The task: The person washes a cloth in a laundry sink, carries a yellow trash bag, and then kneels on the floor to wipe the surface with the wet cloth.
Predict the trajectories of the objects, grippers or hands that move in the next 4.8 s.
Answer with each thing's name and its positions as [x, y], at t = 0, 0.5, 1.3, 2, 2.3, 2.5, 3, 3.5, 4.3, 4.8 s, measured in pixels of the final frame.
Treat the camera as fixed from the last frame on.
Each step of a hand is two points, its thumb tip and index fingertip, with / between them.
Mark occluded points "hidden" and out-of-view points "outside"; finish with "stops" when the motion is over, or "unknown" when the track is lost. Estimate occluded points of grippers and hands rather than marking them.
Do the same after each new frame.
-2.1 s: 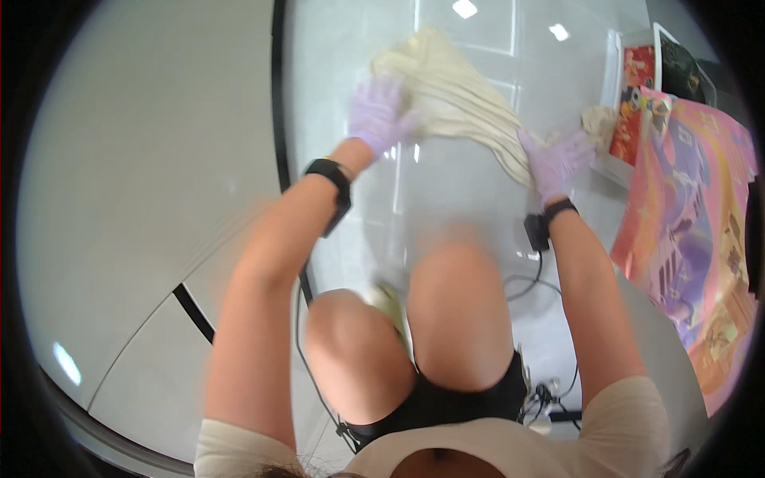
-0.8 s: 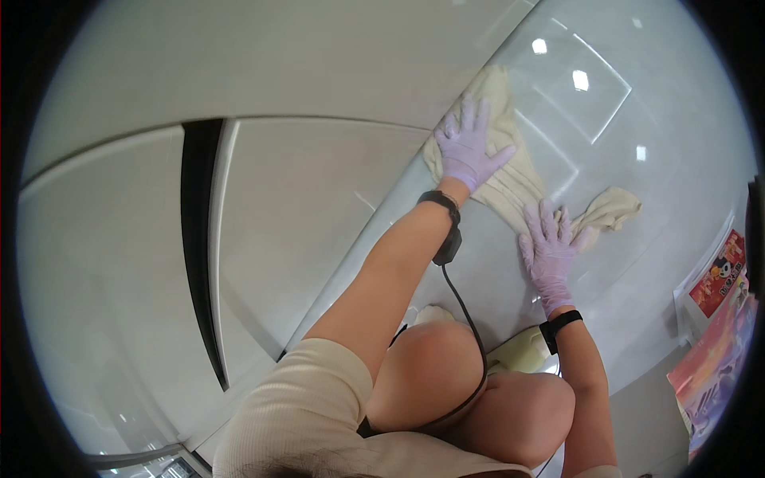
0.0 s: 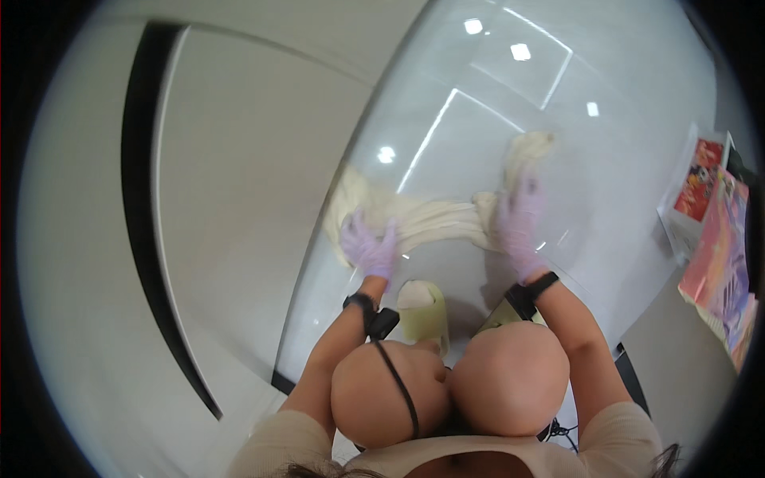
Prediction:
cream cleaning cloth: [440, 220] [455, 225] [581, 248] [599, 259] [566, 258] [552, 257] [557, 254] [559, 268] [567, 223] [556, 244]
left hand: [392, 223]/[357, 210] [404, 235]/[391, 245] [527, 279]/[547, 256] [558, 266]/[573, 263] [535, 253]/[544, 254] [518, 252]/[526, 252] [524, 244]/[534, 230] [547, 219]/[545, 210] [539, 227]/[554, 193] [528, 244]/[544, 213]
right hand: [497, 194]/[520, 164] [485, 182]/[495, 150] [636, 240]/[652, 228] [637, 307]/[641, 319] [597, 329]/[605, 343] [579, 334]/[594, 338] [577, 324]/[588, 317] [604, 337]/[606, 335] [597, 254]/[621, 234] [599, 294]/[626, 285]

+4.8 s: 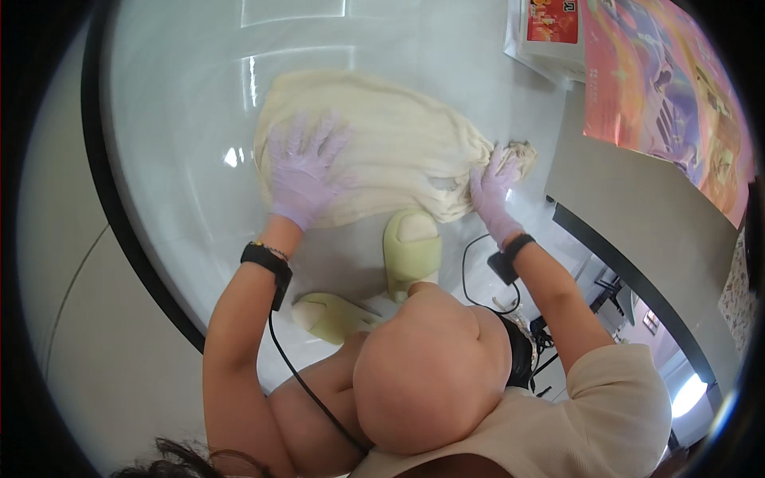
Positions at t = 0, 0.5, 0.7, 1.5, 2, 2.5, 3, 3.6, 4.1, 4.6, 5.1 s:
cream cleaning cloth: [388, 149] [407, 159] [405, 158] [411, 160] [379, 200] [378, 188] [386, 186] [413, 219] [407, 157] [381, 181] [336, 241]
left hand: [352, 176]/[349, 131] [333, 179]/[338, 129] [326, 175]/[333, 126] [311, 164]/[323, 117] [292, 215]/[293, 171] [302, 204]/[299, 158] [298, 192]/[305, 150] [275, 193]/[265, 181] [340, 130]/[289, 100] [294, 154]/[263, 116] [244, 253]/[209, 244]
right hand: [472, 168]/[499, 144] [506, 217]/[517, 219] [505, 248]/[511, 250] [485, 186]/[488, 163] [457, 250]/[458, 228] [461, 247]/[462, 220] [464, 240]/[470, 216] [519, 197]/[522, 190] [468, 164]/[480, 137] [430, 209]/[446, 179] [384, 273]/[381, 243]

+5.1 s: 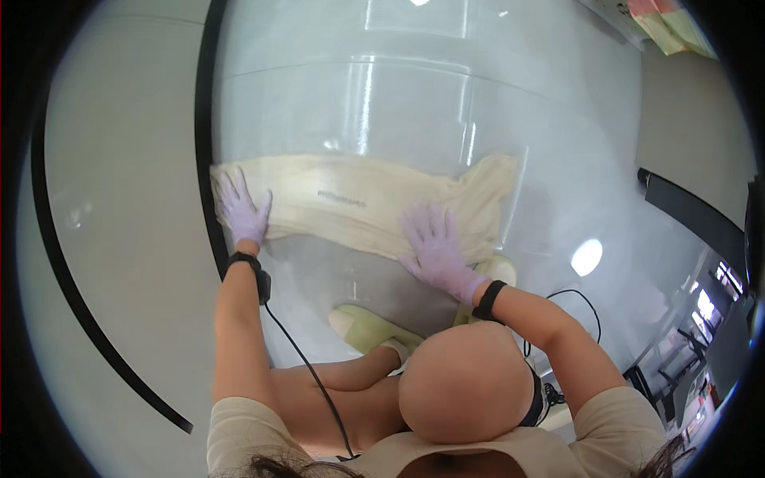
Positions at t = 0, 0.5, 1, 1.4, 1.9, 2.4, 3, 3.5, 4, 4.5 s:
cream cleaning cloth: [359, 201] [347, 219] [332, 206] [336, 220] [334, 213] [332, 236] [320, 310] [346, 310] [358, 303] [395, 308]
left hand: [269, 192]/[238, 167] [289, 171]/[247, 144] [279, 178]/[238, 157] [275, 219]/[234, 217] [277, 210]/[233, 208] [294, 255]/[256, 250] [278, 333]/[250, 349] [367, 350]/[345, 371] [290, 314]/[264, 312] [313, 326]/[290, 318]
right hand: [405, 255]/[407, 214] [409, 250]/[391, 225] [411, 244]/[391, 224] [413, 244]/[393, 223] [414, 231]/[393, 211] [404, 235]/[381, 212] [390, 280]/[349, 272] [402, 286]/[357, 285] [424, 290]/[376, 285] [459, 291]/[409, 289]

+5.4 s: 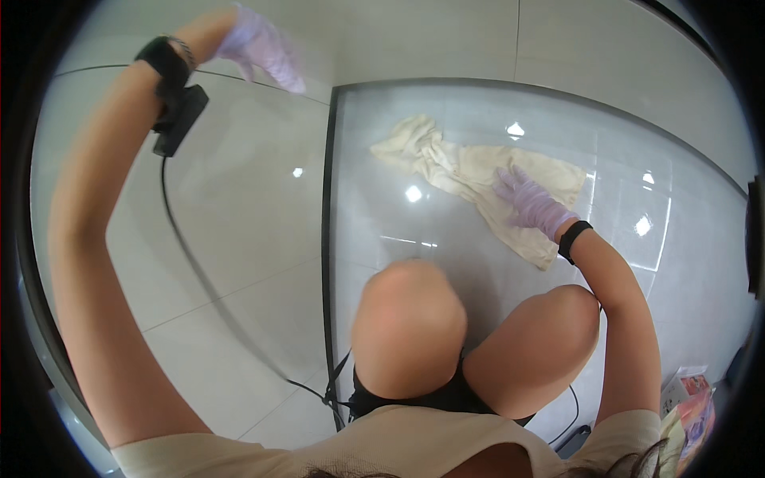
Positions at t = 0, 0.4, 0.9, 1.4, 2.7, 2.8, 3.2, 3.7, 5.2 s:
cream cleaning cloth: [482, 179] [469, 186] [479, 181] [517, 190] [441, 250] [439, 250] [430, 235] [368, 239] [481, 302]
left hand: [309, 89]/[311, 84] [405, 150]/[405, 132] [437, 176]/[417, 148] [503, 170]/[518, 135] [389, 270]/[362, 249] [382, 271]/[360, 248] [355, 275]/[347, 268] [375, 315]/[368, 292] [422, 321]/[439, 323]
right hand: [508, 222]/[495, 183] [498, 222]/[481, 192] [544, 249]/[540, 218] [539, 252]/[526, 229] [510, 270]/[499, 244] [511, 266]/[502, 239] [501, 175]/[503, 168] [337, 226]/[319, 208] [510, 284]/[508, 259]

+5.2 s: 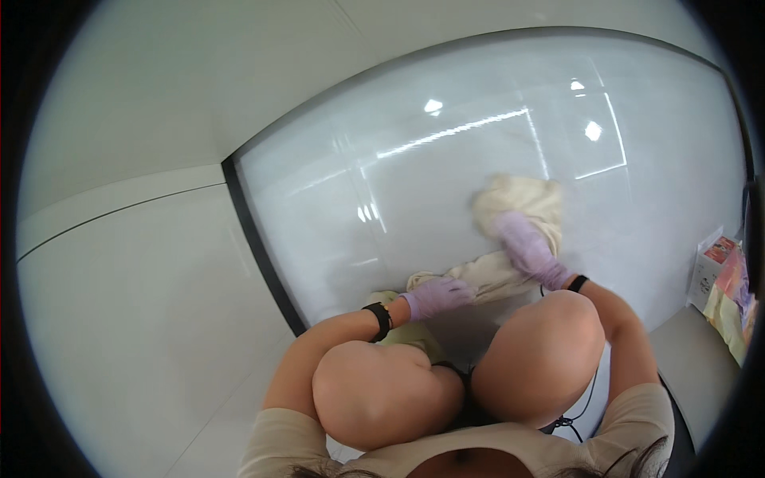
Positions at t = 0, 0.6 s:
cream cleaning cloth: [502, 261] [580, 233]
left hand: [457, 302]/[472, 296] [494, 278]/[518, 262]
right hand: [520, 233]/[510, 212] [605, 193]/[613, 170]

